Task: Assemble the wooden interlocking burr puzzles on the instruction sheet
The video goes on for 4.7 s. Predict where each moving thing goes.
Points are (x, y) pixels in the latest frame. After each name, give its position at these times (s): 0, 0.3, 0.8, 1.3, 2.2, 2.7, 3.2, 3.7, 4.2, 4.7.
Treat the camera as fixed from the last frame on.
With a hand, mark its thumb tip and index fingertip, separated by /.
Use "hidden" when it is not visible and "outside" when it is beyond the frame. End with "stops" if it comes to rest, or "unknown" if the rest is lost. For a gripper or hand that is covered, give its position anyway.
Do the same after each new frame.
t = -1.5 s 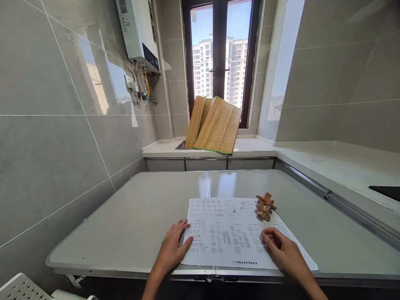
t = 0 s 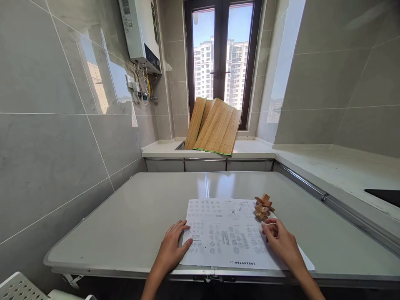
reddish flat wooden puzzle piece with side notch: (264, 203) (264, 203) (264, 201) (251, 195) (227, 236) (236, 231) (238, 234) (239, 231) (239, 231) (239, 218)
reddish flat notched wooden puzzle piece: hidden hidden hidden hidden (228, 236) (230, 235) (232, 235) (232, 234) (233, 232) (239, 257)
reddish flat slotted wooden puzzle piece: hidden hidden hidden (251, 195) (226, 237) (230, 233) (234, 233) (240, 233) (237, 231) (240, 220)
left hand: (190, 239)/(191, 229) (190, 239)/(191, 229) (191, 238)/(191, 229) (189, 236)/(189, 226) (231, 256)/(225, 214) (228, 241)/(238, 210) (240, 256)/(235, 216) (253, 257)/(240, 215) (253, 255)/(246, 233) (249, 252)/(246, 246)
right hand: (263, 224)/(265, 224) (267, 209)/(271, 210) (266, 199)/(271, 208) (258, 197)/(253, 202) (235, 238)/(231, 240) (240, 232)/(242, 235) (244, 230)/(248, 244) (248, 226)/(247, 241) (245, 227)/(242, 240) (249, 222)/(246, 233)

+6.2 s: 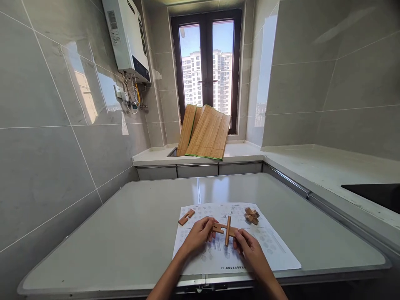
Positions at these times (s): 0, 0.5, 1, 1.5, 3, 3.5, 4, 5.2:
reddish flat wooden puzzle piece with side notch: (224, 229) (226, 230) (219, 229) (188, 223) (191, 230) (185, 225) (182, 227) (182, 227)
reddish flat slotted wooden puzzle piece: (227, 231) (231, 231) (231, 230) (214, 228) (197, 222) (184, 221) stops
tan square-bar wooden burr puzzle: (252, 216) (252, 216) (252, 216) (252, 216) (252, 216) (252, 216) (252, 216) (209, 242)
left hand: (214, 218)/(219, 226) (219, 222)/(223, 229) (211, 226)/(215, 228) (185, 219)/(184, 223) (198, 236)/(195, 235) (181, 229)/(181, 225) (177, 253)/(175, 256) (202, 256)/(198, 235)
right hand: (236, 231)/(236, 245) (240, 231)/(230, 224) (231, 229)/(228, 220) (211, 224)/(214, 216) (201, 233)/(200, 226) (209, 254)/(201, 249) (254, 241)/(250, 243) (213, 243)/(217, 252)

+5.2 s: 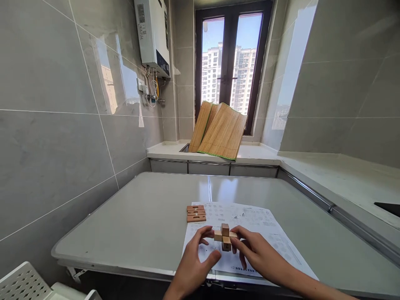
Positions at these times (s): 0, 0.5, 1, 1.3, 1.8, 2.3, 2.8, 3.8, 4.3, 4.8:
tan square-bar wooden burr puzzle: (225, 237) (227, 263) (225, 278) (223, 268) (221, 245) (219, 226) (219, 222) (212, 230) (200, 238) (203, 233)
left hand: (217, 249)/(213, 228) (230, 286)/(226, 246) outside/(223, 255) outside/(217, 246) (230, 266)/(220, 231) (230, 238)/(224, 223) (219, 241)/(216, 225) (209, 235)/(210, 236) (200, 225)/(197, 229) (200, 243)/(195, 242)
right hand: (230, 237)/(233, 247) (234, 275)/(227, 292) outside (223, 278)/(228, 282) (229, 252)/(220, 248) (229, 233)/(227, 233) (227, 224)/(224, 224) (220, 239)/(216, 240) (207, 253)/(206, 250) (214, 237)/(214, 236)

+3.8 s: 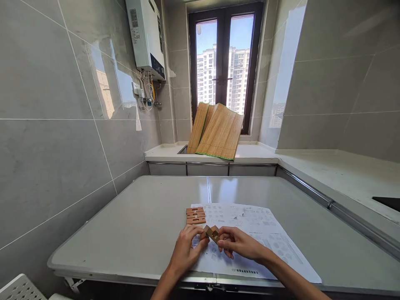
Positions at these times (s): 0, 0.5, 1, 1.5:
tan square-bar wooden burr puzzle: (211, 233) (198, 242) (202, 236) (204, 237)
left hand: (208, 239)/(210, 239) (198, 228)/(196, 233) (199, 247)/(195, 246) (210, 246)/(211, 230)
right hand: (219, 243)/(215, 243) (206, 257)/(205, 254) (214, 240)/(214, 239) (226, 245)/(222, 239)

